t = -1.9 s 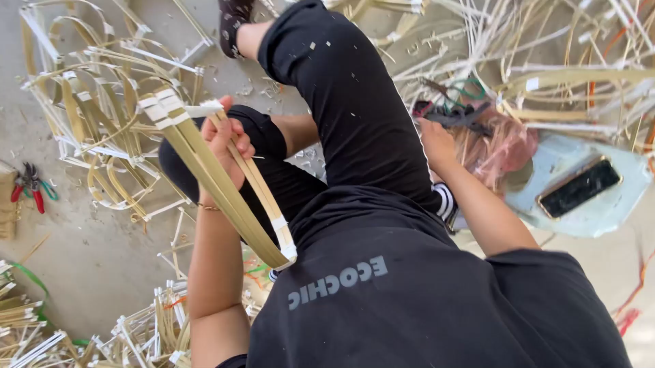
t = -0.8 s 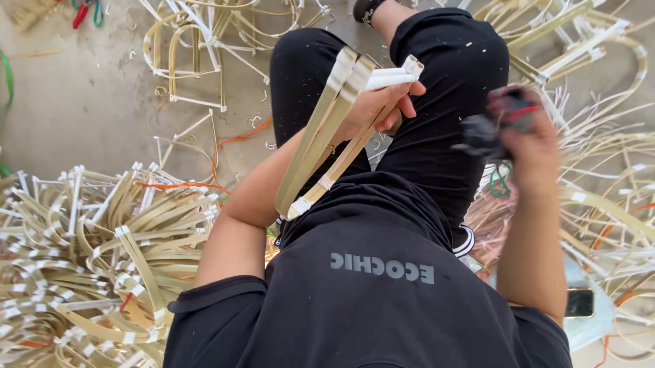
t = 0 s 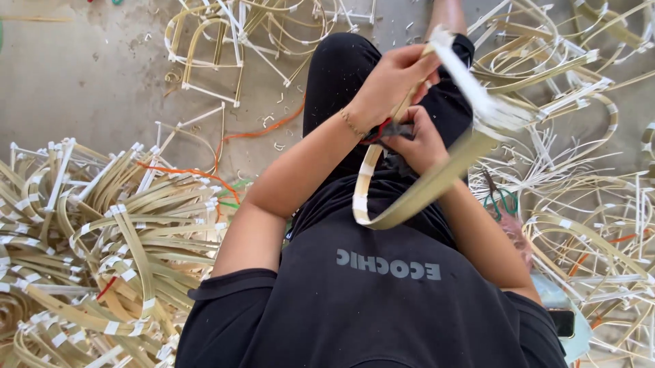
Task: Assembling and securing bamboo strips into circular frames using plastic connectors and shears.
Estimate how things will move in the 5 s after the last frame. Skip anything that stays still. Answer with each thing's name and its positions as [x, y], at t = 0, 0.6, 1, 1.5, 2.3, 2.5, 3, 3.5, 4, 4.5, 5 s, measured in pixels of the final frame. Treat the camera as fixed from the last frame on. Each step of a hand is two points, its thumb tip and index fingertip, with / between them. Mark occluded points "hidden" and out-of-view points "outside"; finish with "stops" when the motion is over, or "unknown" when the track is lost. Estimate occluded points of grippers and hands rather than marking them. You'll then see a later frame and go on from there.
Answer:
bamboo U-frame with white crossbar: [435, 174] [497, 137] [487, 96] [474, 94] [465, 80] [510, 120] [460, 94] [466, 88] [449, 109] [441, 64] [389, 123]
dark gray cloth glove with red trim: [391, 133] [455, 87] [517, 53] [437, 76] [452, 128] [464, 94] [498, 90] [501, 37] [461, 70] [428, 64] [457, 53]
left hand: [435, 53]/[441, 65] [418, 121]/[433, 106] [405, 125]/[421, 106] [404, 133]/[419, 112] [422, 136]/[415, 100] [381, 98]/[401, 83] [403, 129]/[420, 115] [406, 126]/[420, 113] [411, 117]/[422, 112] [406, 113]/[415, 110] [408, 116]/[421, 103]
right hand: [383, 135]/[396, 122] [457, 81]/[453, 94] [481, 66]/[486, 61] [432, 86]/[444, 73] [456, 97]/[445, 98] [451, 96]/[450, 85] [467, 82]/[460, 74] [480, 48]/[487, 36] [440, 84]/[456, 69] [419, 81]/[421, 73] [442, 60]/[450, 51]

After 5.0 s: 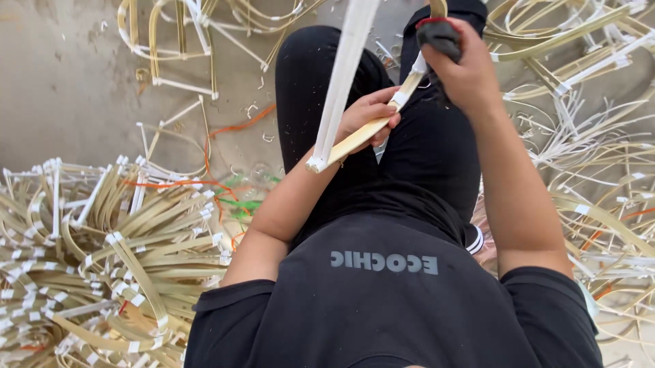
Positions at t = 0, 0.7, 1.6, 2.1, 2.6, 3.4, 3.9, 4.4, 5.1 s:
bamboo U-frame with white crossbar: [374, 118] [400, 106] [416, 116] [424, 191] [416, 197] [439, 145] [449, 143] [384, 72] hidden
dark gray cloth glove with red trim: [438, 43] [411, 63] [509, 212] stops
bamboo U-frame with white crossbar: hidden hidden hidden hidden [531, 50] [531, 50] [531, 50] [531, 50] [555, 46]
left hand: [393, 109]/[407, 92] [394, 114]/[404, 94] [390, 104]/[378, 89] [381, 94]/[385, 56] [373, 94]/[382, 70] outside outside/[290, 351] [331, 46]/[327, 25] [353, 74]/[342, 54]
right hand: [424, 48]/[433, 36] [404, 82]/[406, 63] [457, 121]/[461, 104] [478, 147]/[473, 150] [464, 190]/[464, 183] [453, 157]/[455, 155] [462, 153]/[464, 154] [493, 148]/[506, 108] [506, 76]/[522, 67]

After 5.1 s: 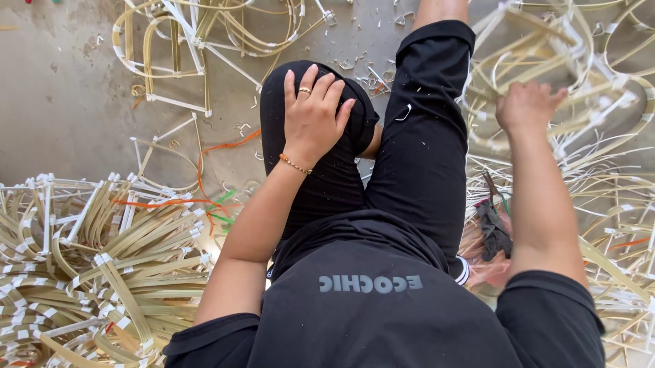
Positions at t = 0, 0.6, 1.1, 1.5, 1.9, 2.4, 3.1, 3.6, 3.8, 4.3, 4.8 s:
bamboo U-frame with white crossbar: [548, 72] [501, 173] [464, 182] [503, 173] [499, 166] [478, 160] [442, 194] [444, 190] [443, 208] [408, 238] [374, 206]
left hand: [351, 102]/[339, 82] [431, 119]/[427, 87] [397, 128]/[405, 111] [433, 170]/[441, 154] [439, 190]/[447, 165] [423, 178]/[409, 177] [399, 216]/[389, 215] [364, 129]/[357, 104] [358, 121]/[363, 107] [363, 129]/[369, 118] [347, 117]/[356, 126]
right hand: [500, 98]/[516, 90] [573, 173]/[547, 173] [499, 183]/[487, 176] [509, 175]/[498, 168] [488, 170]/[478, 163] [461, 165]/[453, 161] [509, 140]/[490, 134] [527, 162]/[510, 151] [509, 204]/[505, 178] [451, 234]/[444, 227] [396, 260]/[395, 253]

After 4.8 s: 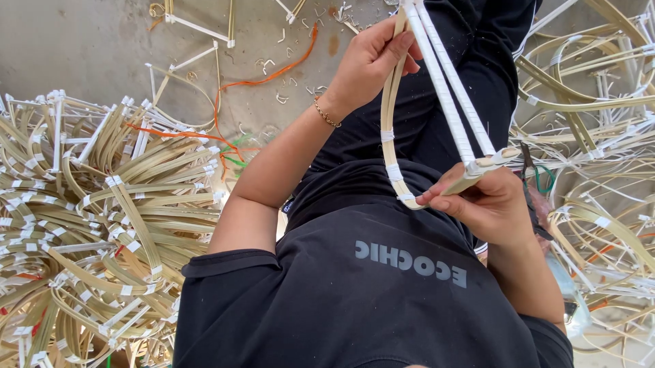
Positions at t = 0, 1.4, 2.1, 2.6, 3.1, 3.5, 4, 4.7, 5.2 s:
bamboo U-frame with white crossbar: [425, 138] [350, 110] [364, 242] [362, 226] [366, 218] [402, 169] [382, 201] [401, 164] [380, 124]
red and silver pruning shears: hidden hidden [517, 169] [497, 170] [484, 162] [565, 118] [551, 98] [473, 133] [473, 133]
left hand: [409, 36]/[414, 52] [443, 55]/[446, 63] [449, 133]/[467, 126] [442, 128]/[457, 126] [436, 133]/[448, 129] [393, 25]/[404, 21] [457, 121]/[470, 110] [429, 28]/[435, 25] [447, 166]/[470, 146]
right hand: [436, 201]/[437, 193] [469, 188]/[486, 175] [461, 212]/[471, 186] [468, 222]/[481, 161] [456, 197]/[467, 162] [478, 155]/[489, 122] [468, 146]/[483, 105] [456, 178]/[479, 134] [471, 137]/[467, 161]

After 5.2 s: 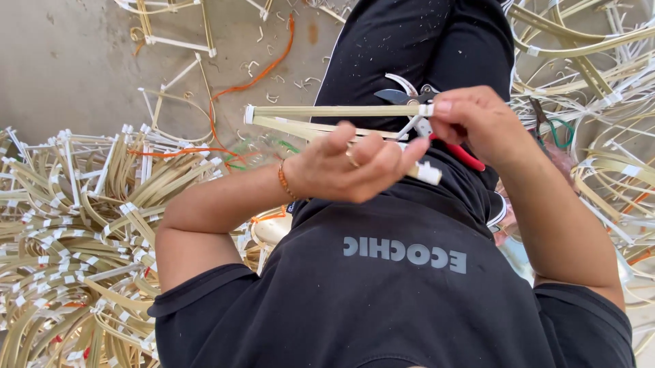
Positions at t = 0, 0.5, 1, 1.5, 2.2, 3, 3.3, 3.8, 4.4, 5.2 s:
bamboo U-frame with white crossbar: [338, 118] [330, 132] [325, 130] [337, 113] [338, 222] [350, 217] [344, 196] [421, 133] [440, 167] [400, 78]
red and silver pruning shears: [425, 114] [425, 114] [425, 114] [426, 110] [463, 132] [460, 137] [466, 114] [410, 103] stops
left hand: [406, 151]/[420, 128] [410, 185]/[404, 159] [404, 176]/[386, 165] [360, 61]/[376, 20] [402, 99]/[422, 91] [414, 106]/[432, 101] [411, 99]/[429, 97] outside/[328, 17] [377, 58]/[393, 41] [300, 16]/[308, 24]
right hand: [443, 112]/[445, 137] [433, 177]/[442, 196] [419, 171]/[417, 184] [435, 147]/[466, 87] [452, 191]/[453, 127] [450, 180]/[458, 116] [449, 149]/[460, 124] [445, 122]/[452, 78] [446, 168]/[469, 119] [620, 78]/[615, 51]

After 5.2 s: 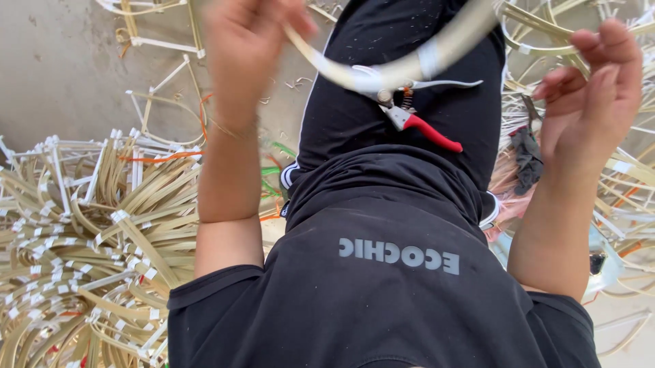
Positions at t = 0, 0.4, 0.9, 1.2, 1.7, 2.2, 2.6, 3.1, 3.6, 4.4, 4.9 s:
bamboo U-frame with white crossbar: [563, 49] [563, 49] [618, 22] outside [461, 95] hidden hidden [443, 124] [461, 39] [365, 91] [239, 123]
left hand: [292, 3]/[299, 11] [341, 36]/[332, 12] [345, 56]/[340, 35] [371, 51]/[368, 29] [402, 30]/[414, 16] [396, 61]/outside [395, 88]/[386, 36] [344, 33]/[353, 3] [357, 30]/[372, 17] outside outside
right hand: [608, 72]/[604, 46] [525, 63]/[524, 78] [577, 42]/[588, 47] outside [534, 63]/[539, 67] [520, 66]/[522, 49] [520, 69]/[523, 50] [459, 132]/[483, 100] [416, 149]/[428, 128] [394, 173]/[401, 157] [391, 169]/[396, 151]

